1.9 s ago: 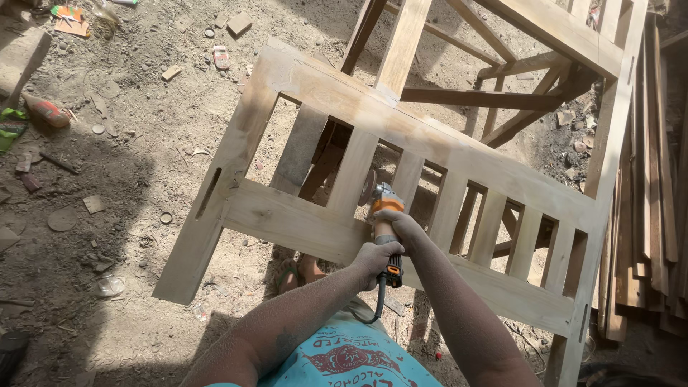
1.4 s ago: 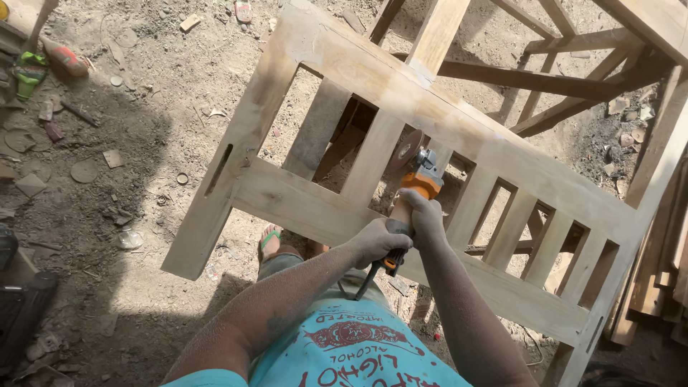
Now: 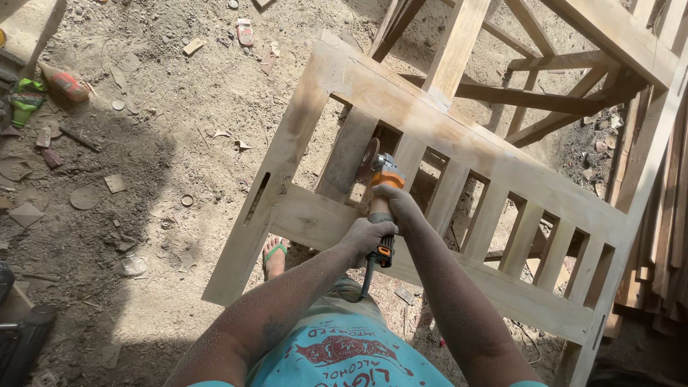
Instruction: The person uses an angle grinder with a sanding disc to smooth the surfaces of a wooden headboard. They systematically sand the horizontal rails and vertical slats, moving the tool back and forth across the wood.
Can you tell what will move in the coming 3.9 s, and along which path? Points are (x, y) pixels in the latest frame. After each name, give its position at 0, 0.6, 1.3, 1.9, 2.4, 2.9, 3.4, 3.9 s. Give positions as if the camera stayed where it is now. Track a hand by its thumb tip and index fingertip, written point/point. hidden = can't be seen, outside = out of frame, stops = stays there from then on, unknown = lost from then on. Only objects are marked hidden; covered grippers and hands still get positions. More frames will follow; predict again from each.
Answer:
orange angle grinder: (383, 196) (393, 182) (388, 201) (374, 228) (372, 234) (342, 274) (261, 288) (250, 271)
left hand: (396, 229)/(390, 234) (406, 215)/(399, 218) (403, 232)/(395, 237) (389, 262)/(380, 266) (387, 266)/(379, 271) (330, 334)/(349, 331) (273, 354)/(263, 339) (254, 331)/(243, 323)
right hand: (376, 187)/(375, 191) (387, 173)/(386, 179) (382, 191)/(381, 195) (368, 217)/(366, 221) (366, 223)/(363, 227) (346, 271)/(319, 263) (246, 282)/(241, 280) (239, 261)/(233, 263)

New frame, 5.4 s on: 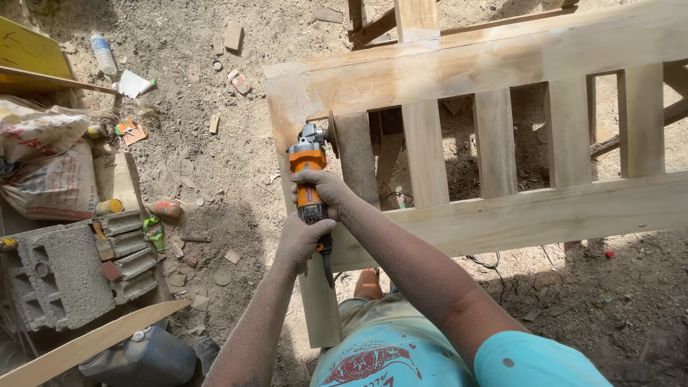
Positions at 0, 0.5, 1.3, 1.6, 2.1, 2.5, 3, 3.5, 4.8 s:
orange angle grinder: (311, 183) (319, 206) (334, 247) (335, 248) (385, 250) (397, 239) (397, 197) (384, 176) (404, 235)
left hand: (333, 225)/(325, 223) (342, 249)/(334, 245) (356, 293)/(347, 287) (357, 291)/(349, 287) (413, 298)/(403, 291) (423, 285)/(412, 281) (421, 238)/(408, 235) (410, 216)/(397, 212) (429, 279)/(414, 275)
right hand: (293, 176)/(297, 179) (304, 201)/(305, 202) (320, 239)/(320, 241) (318, 239)/(319, 241) (370, 246)/(370, 243) (383, 235)/(380, 234) (382, 194)/(379, 194) (368, 171)/(367, 173) (391, 232)/(389, 231)

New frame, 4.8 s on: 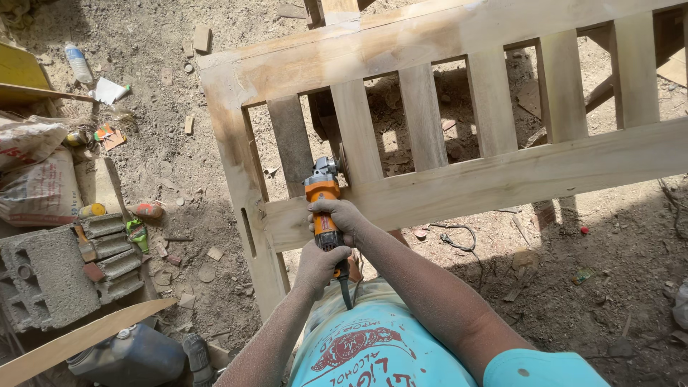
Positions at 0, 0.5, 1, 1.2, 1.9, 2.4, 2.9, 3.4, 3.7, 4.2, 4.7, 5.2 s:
orange angle grinder: (326, 211) (330, 192) (386, 193) (390, 178) (394, 126) (390, 118) (393, 149) (392, 199) (399, 207) (417, 199) (488, 227) (507, 201)
left hand: (347, 252)/(337, 249) (356, 231)/(346, 226) (415, 234)/(401, 231) (418, 220)/(404, 217) (418, 166)/(404, 166) (415, 155)/(401, 156) (417, 190)/(406, 189) (417, 243)/(408, 242) (424, 249)/(416, 248) (442, 237)/(431, 236) (519, 268)/(505, 261) (536, 238)/(523, 235)
right hand: (311, 207)/(315, 208) (313, 188)/(316, 190) (372, 190)/(372, 190) (377, 176)/(376, 177) (381, 120)/(380, 124) (377, 112)/(375, 116) (380, 144)/(379, 148) (379, 198)/(378, 200) (385, 204)/(383, 205) (401, 193)/(399, 193) (477, 218)/(469, 215) (494, 190)/(486, 191)

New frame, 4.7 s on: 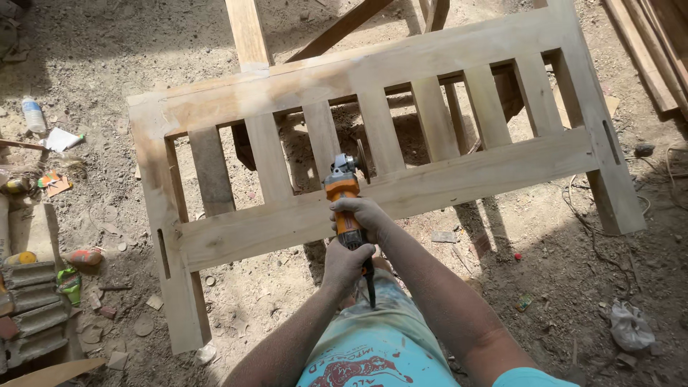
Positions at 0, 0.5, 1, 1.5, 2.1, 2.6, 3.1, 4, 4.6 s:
orange angle grinder: (345, 211) (370, 191) (378, 156) (378, 128) (379, 144) (380, 176) (378, 172) (420, 190) (426, 176)
left hand: (371, 245)/(363, 242) (395, 222)/(386, 221) (402, 187)/(393, 187) (401, 158)/(390, 162) (403, 174)/(393, 176) (407, 208)/(398, 211) (405, 203)/(396, 204) (450, 223)/(438, 224) (453, 211)/(442, 211)
right hand: (334, 202)/(333, 203) (358, 182)/(356, 185) (367, 152)/(365, 157) (366, 123)/(364, 129) (367, 139)/(365, 145) (368, 173)/(367, 177) (365, 168)/(365, 172) (408, 184)/(404, 186) (415, 173)/(411, 177)

